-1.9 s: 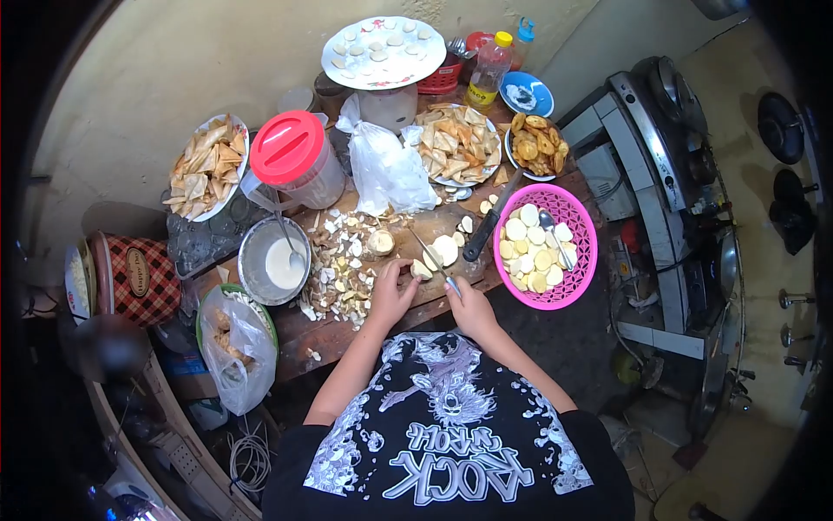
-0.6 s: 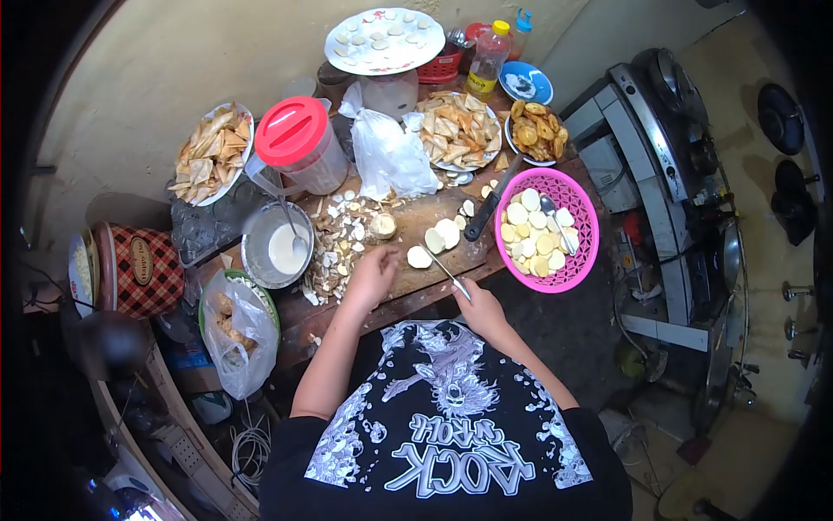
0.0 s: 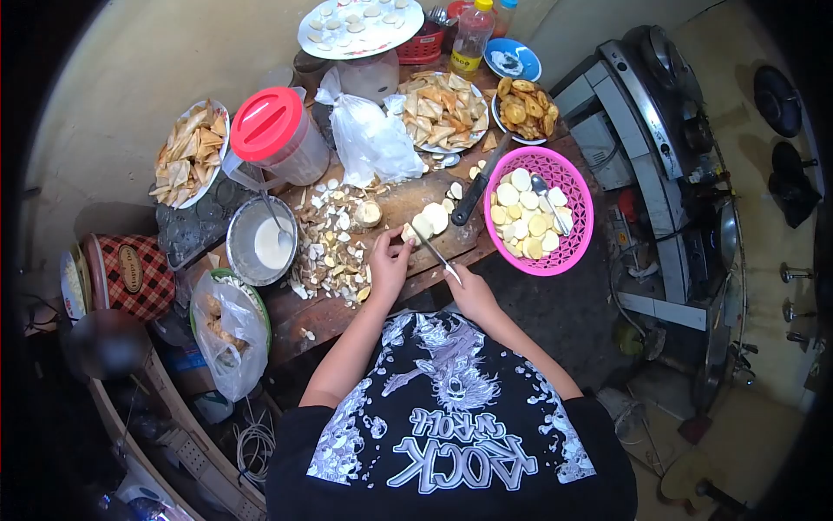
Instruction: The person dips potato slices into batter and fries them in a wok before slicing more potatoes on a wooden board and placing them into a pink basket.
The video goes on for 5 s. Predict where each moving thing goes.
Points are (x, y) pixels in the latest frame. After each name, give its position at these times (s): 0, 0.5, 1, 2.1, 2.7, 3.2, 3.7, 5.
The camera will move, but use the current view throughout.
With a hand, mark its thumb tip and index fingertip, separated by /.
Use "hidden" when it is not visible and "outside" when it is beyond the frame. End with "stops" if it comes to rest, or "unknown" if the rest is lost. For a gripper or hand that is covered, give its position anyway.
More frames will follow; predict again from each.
right hand: (448, 272)/(450, 273) (449, 277)/(455, 277) (448, 273)/(453, 275) (430, 264)/(439, 267) (438, 272)/(446, 275) stops

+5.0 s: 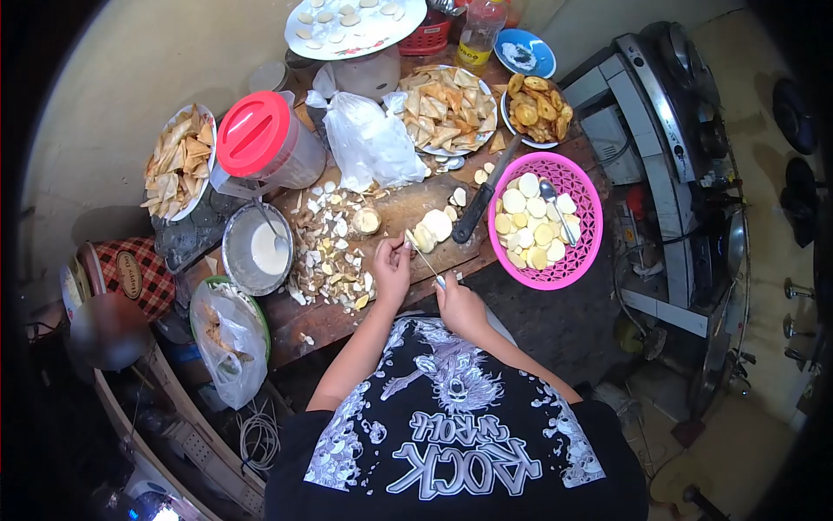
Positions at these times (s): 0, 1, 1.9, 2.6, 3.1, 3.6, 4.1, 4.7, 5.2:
small knife with blue-white handle: (427, 263) (424, 260) (417, 247) (417, 248) (425, 254) (428, 274) (424, 271) (416, 262) (422, 263)
thick peeled potato chunk: (366, 221) (366, 221) (366, 221) (366, 221) (367, 212) (401, 252) stops
left hand: (407, 243)/(406, 242) (406, 245)/(405, 241) (414, 251)/(409, 243) (334, 214)/(322, 199) (381, 227)/(360, 206) (408, 266)/(393, 243) (409, 266)/(397, 252) stops
right hand: (438, 286)/(448, 286) (431, 279)/(440, 281) (432, 266)/(437, 272) (436, 274)/(440, 280) (439, 276)/(446, 279) (442, 292)/(446, 292) (441, 301)/(449, 300) (429, 284)/(438, 284) (434, 283)/(442, 282)

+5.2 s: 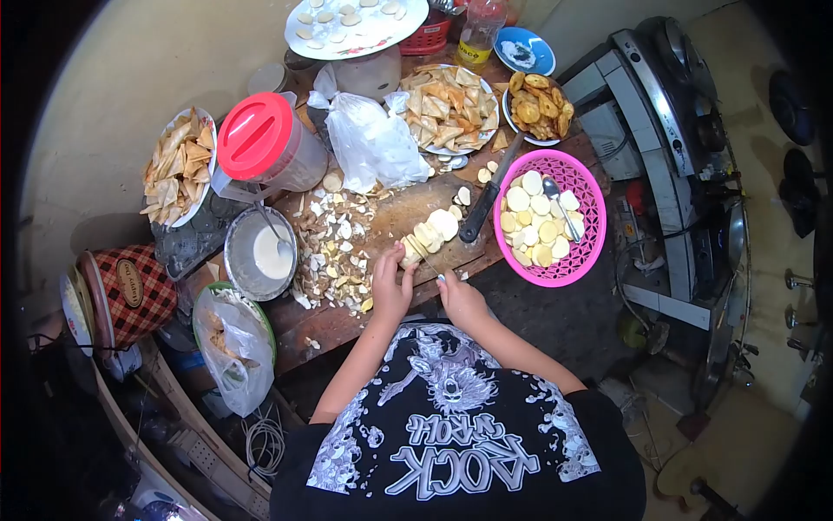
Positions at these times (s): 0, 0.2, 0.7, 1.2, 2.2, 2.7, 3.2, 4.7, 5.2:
small knife with blue-white handle: (428, 263) (425, 258) (427, 270) (424, 266) (430, 274) (423, 268) (415, 253) (422, 272) (416, 264)
right hand: (441, 284)/(448, 282) (442, 281)/(447, 280) (444, 298)/(453, 297) (439, 291)/(448, 292) (448, 300)/(456, 295) (441, 296)/(452, 294) (428, 278)/(438, 279) (438, 299)/(451, 296) (427, 284)/(441, 284)

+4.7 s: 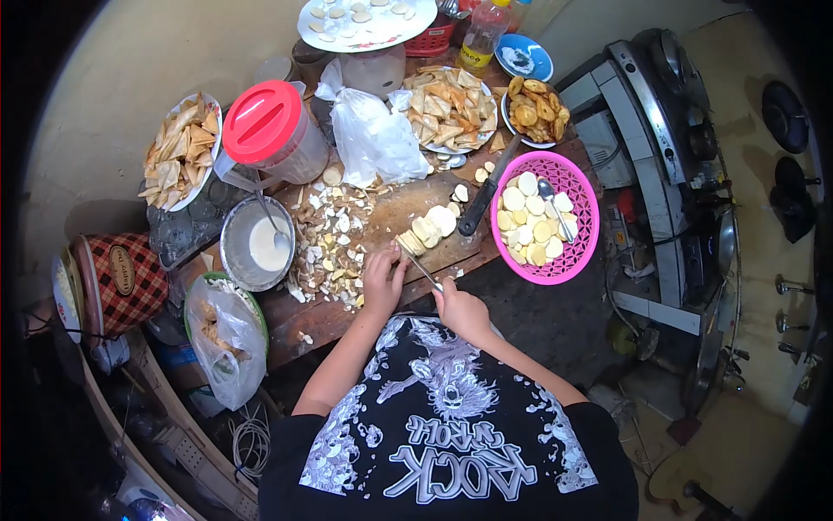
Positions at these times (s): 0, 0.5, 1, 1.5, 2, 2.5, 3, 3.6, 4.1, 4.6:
right hand: (435, 293)/(448, 291) (424, 278)/(437, 279) (434, 284)/(444, 285) (436, 292)/(449, 291) (436, 290)/(450, 288) (429, 277)/(445, 275) (439, 281)/(450, 280) (433, 291)/(446, 289) (431, 286)/(445, 284) (423, 276)/(437, 277)

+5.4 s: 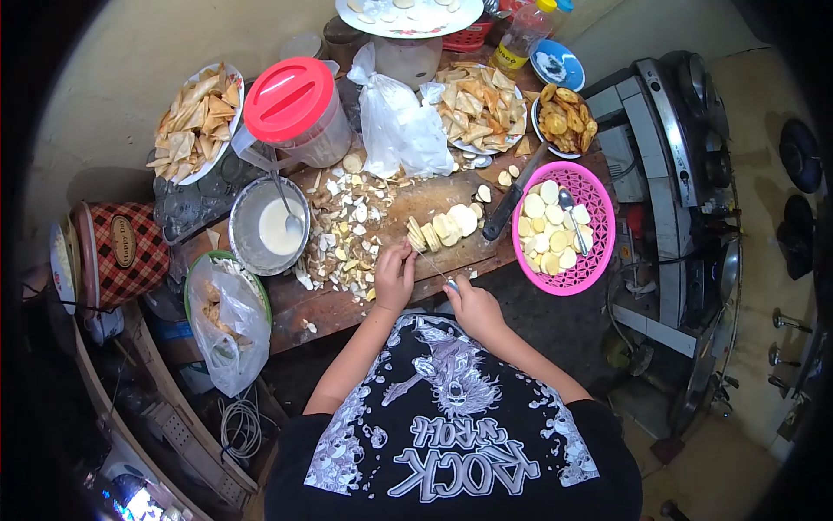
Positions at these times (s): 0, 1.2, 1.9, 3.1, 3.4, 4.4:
small knife with blue-white handle: (436, 268) (421, 251) (441, 269) (491, 291) (521, 303) (476, 299)
handful of potato slices: hidden (427, 236) (427, 236) (444, 231) (426, 216) (560, 254)
left hand: (412, 256)/(408, 252) (413, 253)/(411, 251) (411, 253)/(400, 240) (435, 263)/(437, 231) (443, 226)/(429, 207) (475, 225)/(482, 205)
right hand: (448, 288)/(460, 290) (438, 275)/(450, 277) (457, 292)/(464, 283) (499, 314)/(502, 315) (522, 327)/(524, 325) (497, 318)/(500, 307)

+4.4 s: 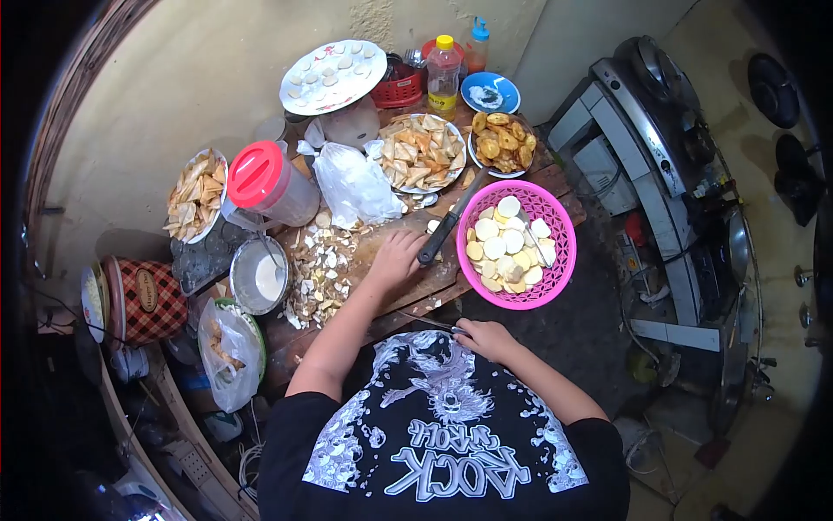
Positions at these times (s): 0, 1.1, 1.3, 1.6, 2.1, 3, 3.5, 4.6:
small knife with blue-white handle: (435, 323) (379, 275) (369, 270) (369, 270) (369, 270) hidden hidden hidden
pink plastic basket: (517, 244) (517, 244) (517, 244) (517, 246) (596, 332) (702, 402) (721, 410) (744, 362)
handful of potato slices: (414, 247) (337, 245) (361, 263) (472, 293) (621, 334) hidden hidden hidden
left hand: (421, 255)/(425, 237) (309, 226)/(328, 226) (326, 229)/(354, 238) (464, 246)/(480, 266) (630, 336)/(641, 322) (701, 383)/(693, 382) (724, 399)/(717, 397) (711, 296)/(707, 293)
right hand: (457, 338)/(462, 328) (402, 302)/(403, 279) (432, 306)/(436, 297) (515, 291)/(498, 287) (584, 381)/(581, 370) (687, 419)/(686, 413) (708, 430)/(706, 424) (733, 336)/(736, 334)

